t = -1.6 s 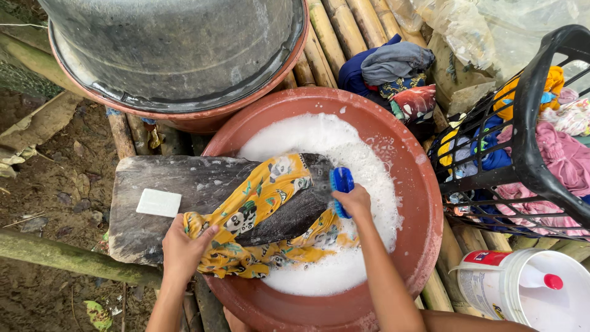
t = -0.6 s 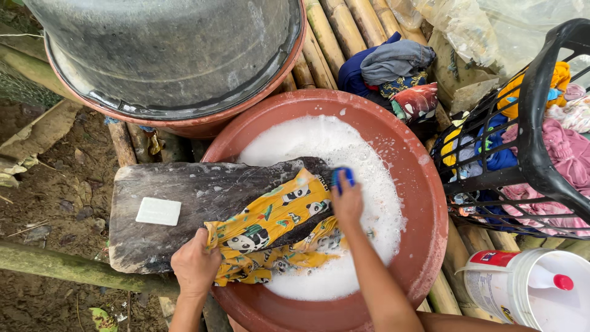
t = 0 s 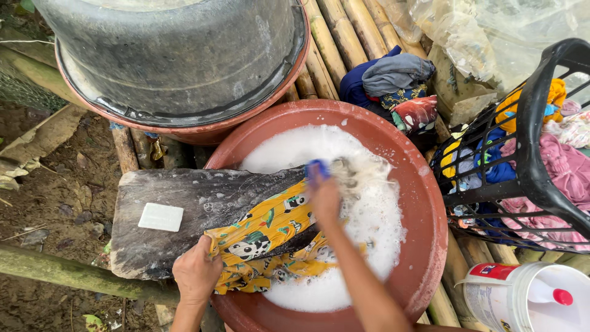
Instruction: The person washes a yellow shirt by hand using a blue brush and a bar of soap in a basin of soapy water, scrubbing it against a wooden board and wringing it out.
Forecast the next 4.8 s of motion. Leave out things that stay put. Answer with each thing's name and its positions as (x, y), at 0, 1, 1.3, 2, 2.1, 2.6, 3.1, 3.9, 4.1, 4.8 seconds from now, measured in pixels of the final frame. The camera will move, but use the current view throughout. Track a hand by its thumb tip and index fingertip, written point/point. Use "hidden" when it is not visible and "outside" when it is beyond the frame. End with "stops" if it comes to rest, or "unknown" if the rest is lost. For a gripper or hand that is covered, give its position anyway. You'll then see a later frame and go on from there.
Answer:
yellow panda-print shirt: (265, 238) (234, 208) (270, 212) (267, 213) (276, 209) (269, 222) (285, 226) (263, 234) (263, 235) (291, 237)
blue scrub brush: (317, 174) (351, 127) (356, 171) (272, 217) (249, 242) (328, 195) (252, 233) (306, 194) (287, 207) (396, 191)
left hand: (218, 252)/(211, 245) (152, 207)/(161, 207) (213, 250)/(219, 243) (240, 250)/(230, 256) (238, 251)/(229, 257) (232, 254)/(238, 237) (226, 263)/(233, 237) (231, 264)/(226, 250) (231, 261)/(226, 251) (267, 254)/(264, 241)
right hand: (307, 187)/(318, 180) (344, 134)/(343, 125) (348, 170)/(351, 162) (273, 227)/(274, 209) (262, 240)/(261, 224) (323, 199)/(337, 189) (259, 238)/(263, 215) (304, 207)/(302, 206) (283, 222)/(279, 211) (384, 204)/(389, 175)

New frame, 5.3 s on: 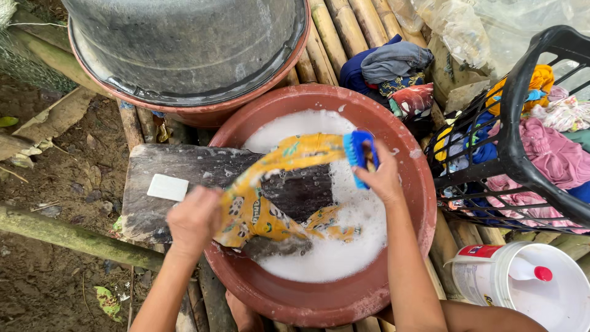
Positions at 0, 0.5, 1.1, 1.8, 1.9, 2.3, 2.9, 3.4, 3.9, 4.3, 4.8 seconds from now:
yellow panda-print shirt: (263, 198) (271, 200) (278, 199) (288, 194) (270, 204) (269, 193) (276, 186) (268, 171) (249, 164) (257, 172) (260, 134)
blue scrub brush: (361, 157) (310, 180) (349, 179) (246, 210) (291, 172) (325, 193) (324, 197) (335, 188) (316, 195) (325, 207) (387, 173)
left hand: (211, 200)/(216, 195) (223, 230)/(225, 232) (225, 230)/(228, 229) (226, 229)/(229, 227) (224, 228)/(230, 224) (244, 163)/(251, 155) (254, 210)/(250, 204) (232, 179)/(234, 174) (195, 162)/(198, 152) (262, 190)/(266, 188) (169, 94)/(188, 87)
right hand: (355, 170)/(363, 147) (299, 190)/(302, 179) (329, 181)/(336, 172) (257, 199)/(262, 193) (285, 180)/(292, 180) (324, 194)/(324, 183) (317, 203)/(318, 191) (336, 185)/(331, 179) (328, 192)/(317, 186) (338, 208)/(325, 196) (404, 170)/(388, 161)

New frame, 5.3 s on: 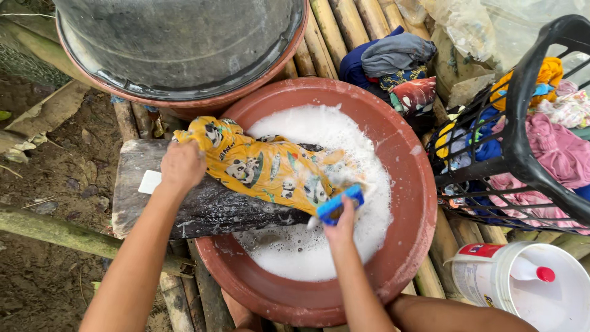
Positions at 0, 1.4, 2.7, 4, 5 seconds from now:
yellow panda-print shirt: (258, 166) (237, 164) (245, 195) (242, 192) (240, 210)
blue scrub brush: (340, 204) (359, 99) (261, 226) (348, 183) (308, 169)
left hand: (200, 152)/(192, 150) (185, 221)/(166, 205) (235, 257)/(217, 232) (232, 238)/(234, 227) (217, 259)/(206, 248)
right hand: (347, 197)/(343, 196) (358, 97)/(353, 94) (266, 224)/(269, 214) (339, 179)/(349, 164) (299, 185)/(305, 168)

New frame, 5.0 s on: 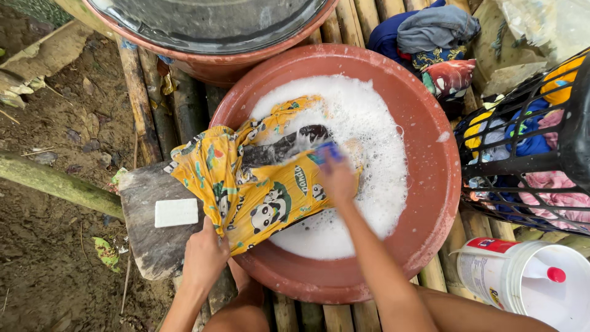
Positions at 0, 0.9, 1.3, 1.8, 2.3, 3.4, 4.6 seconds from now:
yellow panda-print shirt: (254, 189) (260, 187) (274, 191) (279, 191) (271, 195) (260, 196) (251, 178)
blue scrub brush: (327, 154) (313, 175) (389, 152) (365, 154) (413, 176) (359, 175) (258, 208)
left hand: (225, 238)/(215, 225) (229, 240)/(218, 230) (286, 182)/(283, 170) (285, 196)/(278, 190) (255, 204)/(264, 196) (227, 233)/(229, 232) (229, 232)/(232, 230)
right hand: (316, 170)/(325, 152) (304, 187)/(309, 186) (385, 147)/(383, 147) (369, 149)/(357, 151) (420, 178)/(402, 155) (337, 186)/(343, 172) (256, 237)/(255, 213)

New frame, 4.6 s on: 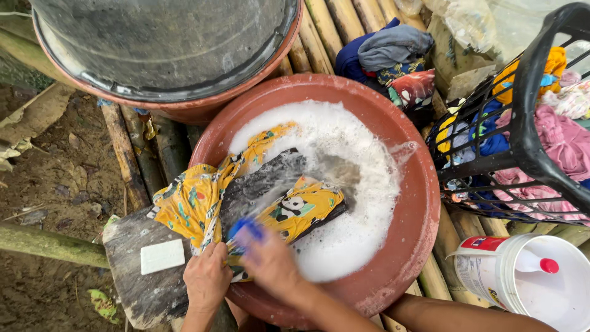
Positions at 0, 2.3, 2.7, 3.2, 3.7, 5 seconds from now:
yellow panda-print shirt: (235, 205) (243, 219) (251, 213) (237, 198) (313, 171) (272, 218)
blue scrub brush: (246, 232) (285, 201) (243, 250) (296, 208) (483, 158) (266, 185)
left hand: (221, 261)/(222, 258) (218, 272)/(213, 265) (219, 268)/(213, 261) (278, 225)/(274, 224) (233, 189)/(240, 177) (217, 239)/(214, 239)
right hand: (248, 262)/(244, 238) (282, 218)/(279, 203) (270, 237)/(266, 221) (306, 208)/(301, 177) (476, 166)/(473, 144) (266, 206)/(268, 189)

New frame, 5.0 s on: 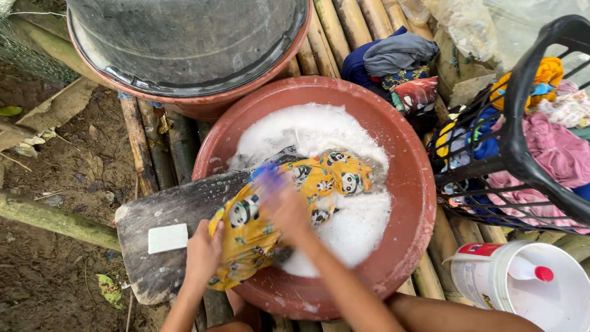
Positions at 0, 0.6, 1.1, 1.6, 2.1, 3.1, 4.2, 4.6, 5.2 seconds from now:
yellow panda-print shirt: (272, 210) (284, 203) (281, 206) (273, 211) (277, 207) (330, 211) (348, 226) (337, 226) (346, 233)
blue scrub brush: (267, 176) (256, 219) (260, 204) (280, 182) (344, 166) stops
left hand: (219, 226)/(216, 226) (212, 239)/(203, 227) (213, 237)/(203, 227) (214, 240)/(205, 230) (240, 193)/(255, 198) (329, 211)/(331, 207) (330, 238)/(327, 211) (323, 223)/(329, 196) (340, 240)/(337, 216)
right hand: (266, 196)/(269, 181) (270, 226)/(263, 215) (263, 209)/(267, 208) (281, 195)/(286, 194) (298, 209)/(296, 192) (345, 231)/(352, 224) (379, 224)/(376, 210) (362, 231)/(360, 218) (374, 222)/(366, 211)

